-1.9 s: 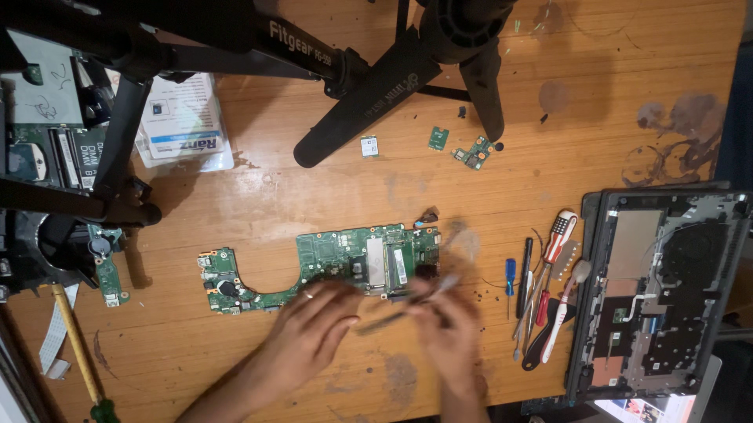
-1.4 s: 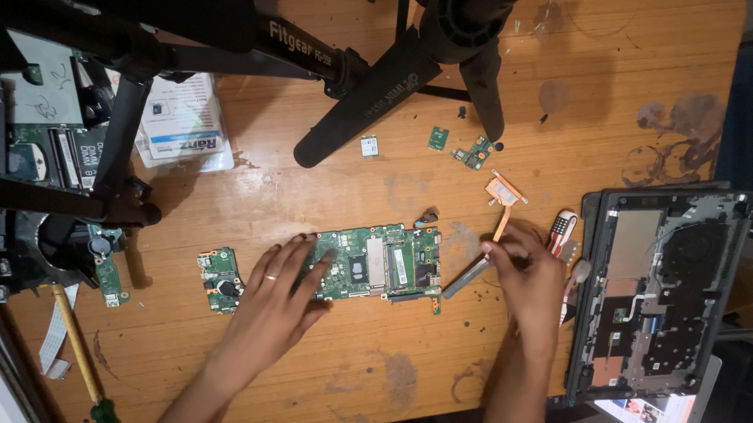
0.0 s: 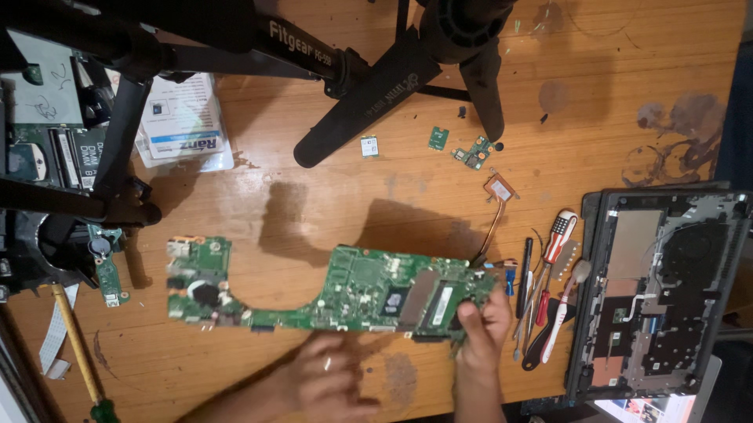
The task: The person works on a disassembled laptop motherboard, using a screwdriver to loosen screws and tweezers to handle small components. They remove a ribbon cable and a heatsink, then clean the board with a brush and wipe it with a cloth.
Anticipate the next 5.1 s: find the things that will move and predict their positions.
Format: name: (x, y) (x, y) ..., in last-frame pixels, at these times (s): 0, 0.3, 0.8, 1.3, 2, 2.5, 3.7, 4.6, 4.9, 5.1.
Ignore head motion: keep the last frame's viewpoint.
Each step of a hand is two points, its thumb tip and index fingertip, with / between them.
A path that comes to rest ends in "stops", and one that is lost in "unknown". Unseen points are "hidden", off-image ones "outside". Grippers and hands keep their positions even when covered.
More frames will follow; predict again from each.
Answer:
green laptop motherboard: (344, 296) (324, 308) (287, 282) (314, 282) (313, 272) (317, 273) stops
white and pink toothbrush: (562, 311) (562, 311) (562, 311) (562, 311) (574, 314) (429, 338) (369, 312) (354, 320) (360, 314) (374, 313)
left hand: (360, 406)/(372, 362) (292, 364)/(345, 272) (230, 330)/(295, 249) (264, 319)/(316, 261) (260, 292)/(320, 257) (264, 295)/(322, 260) (262, 295)/(329, 264) (272, 298)/(328, 274) (270, 298)/(327, 275) (270, 300)/(333, 268)
right hand: (463, 307)/(462, 287) (461, 336)/(454, 305) (542, 317)/(541, 303) (556, 305)/(565, 303) (575, 322)/(580, 323) (442, 341)/(438, 334) (382, 316)/(380, 306) (374, 326)/(373, 317) (375, 324)/(377, 313) (384, 318)/(387, 307)

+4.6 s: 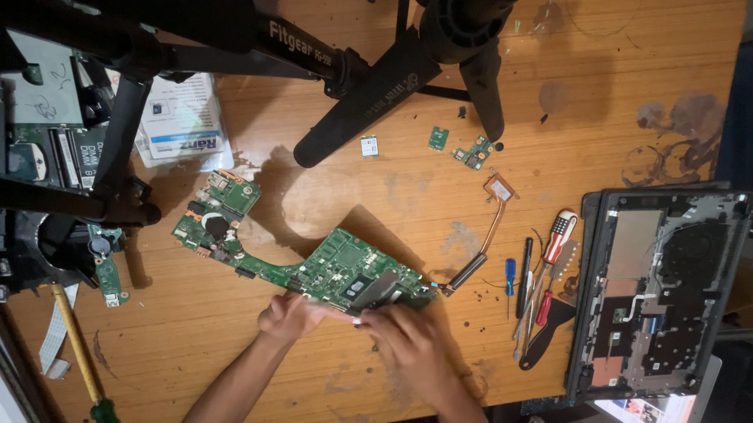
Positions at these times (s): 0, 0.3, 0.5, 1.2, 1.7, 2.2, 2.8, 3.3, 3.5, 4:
white and pink toothbrush: (356, 321) (362, 315) (377, 314) (369, 303) (347, 311) (328, 323) stops
left hand: (273, 298)/(329, 274) (272, 298)/(329, 275) (272, 300)/(335, 268) (256, 304)/(328, 285) (252, 308)/(329, 285) (255, 320)/(329, 275) (267, 323)/(339, 279) (258, 317)/(327, 271) stops
right hand: (376, 326)/(374, 317) (377, 324)/(379, 313) (386, 318)/(389, 307) (378, 322)/(368, 302) (363, 327)/(356, 315) (361, 334)/(348, 325) (356, 337)/(333, 324) stops

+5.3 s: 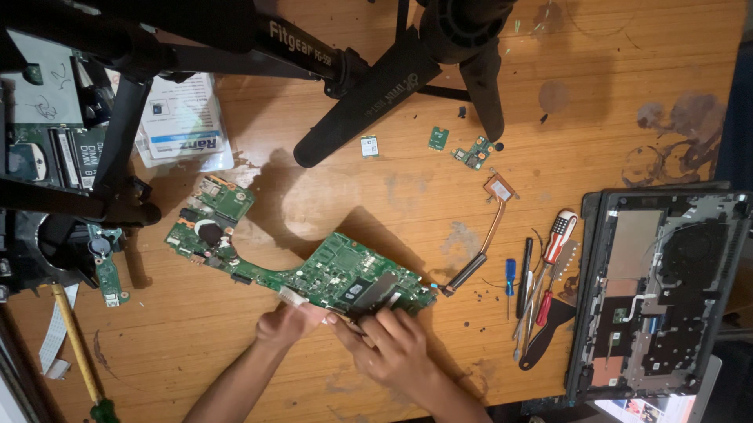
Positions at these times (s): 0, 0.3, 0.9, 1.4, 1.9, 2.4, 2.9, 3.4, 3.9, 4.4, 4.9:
white and pink toothbrush: (331, 318) (333, 317) (334, 318) (334, 318) (485, 368) (692, 332) (743, 310) (717, 326) (731, 381) (580, 403) (598, 404)
left hand: (263, 317)/(326, 271) (261, 322)/(325, 273) (260, 319)/(330, 274) (265, 323)/(327, 274) (259, 315)/(333, 255) (259, 312)/(334, 253) (259, 311)/(332, 257) stops
right hand: (365, 330)/(334, 317) (363, 329)/(337, 316) (361, 329)/(338, 315) (357, 328)/(337, 316) (494, 363)/(500, 351) (700, 357)/(708, 353) (713, 320)/(718, 315) (714, 343)/(723, 343) (711, 371)/(715, 370) (555, 368)/(566, 362) (579, 374)/(565, 373)

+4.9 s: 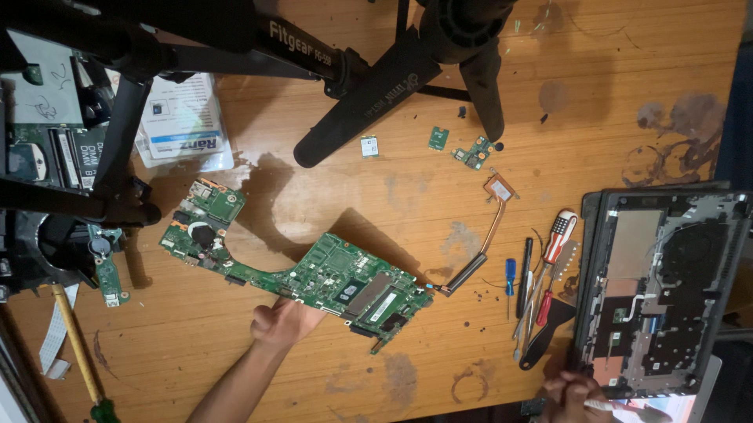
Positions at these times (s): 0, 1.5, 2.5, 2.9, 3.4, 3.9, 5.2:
white and pink toothbrush: (598, 405) (608, 383) (569, 323) stops
metal tweezers: (525, 305) (525, 305) (525, 305) (525, 305) (525, 305) (523, 309) (368, 337)
right hand: (578, 375)/(564, 374) (594, 382)/(583, 379) (500, 324)/(503, 305) (501, 335)/(499, 319) (506, 348)/(506, 328) (530, 325)/(539, 322) (363, 329)/(363, 317)

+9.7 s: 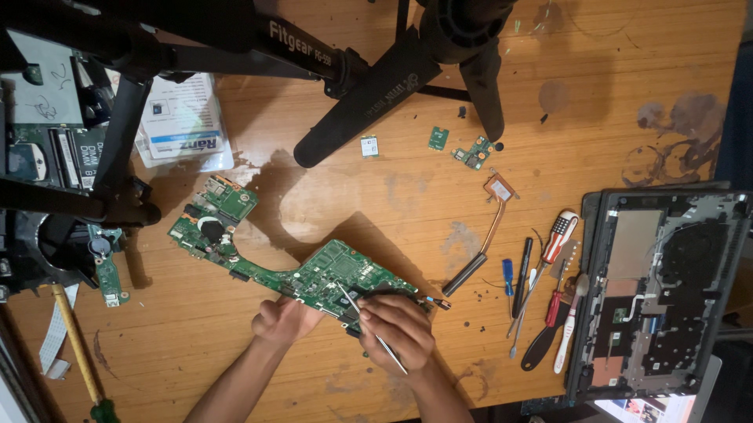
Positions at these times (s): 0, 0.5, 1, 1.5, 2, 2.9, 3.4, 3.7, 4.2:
metal tweezers: (373, 330) (367, 332) (365, 334) (365, 334) (365, 333) (359, 332) stops
left hand: (263, 306)/(330, 259) (266, 308)/(332, 257) (266, 308)/(333, 259) (266, 309)/(334, 258) (266, 308)/(333, 257) (292, 308)/(332, 254) stops
right hand: (362, 316)/(365, 312) (358, 320)/(361, 314) (352, 321)/(358, 314) (352, 319)/(358, 315) (353, 322)/(359, 314) (343, 322)/(349, 316) stops

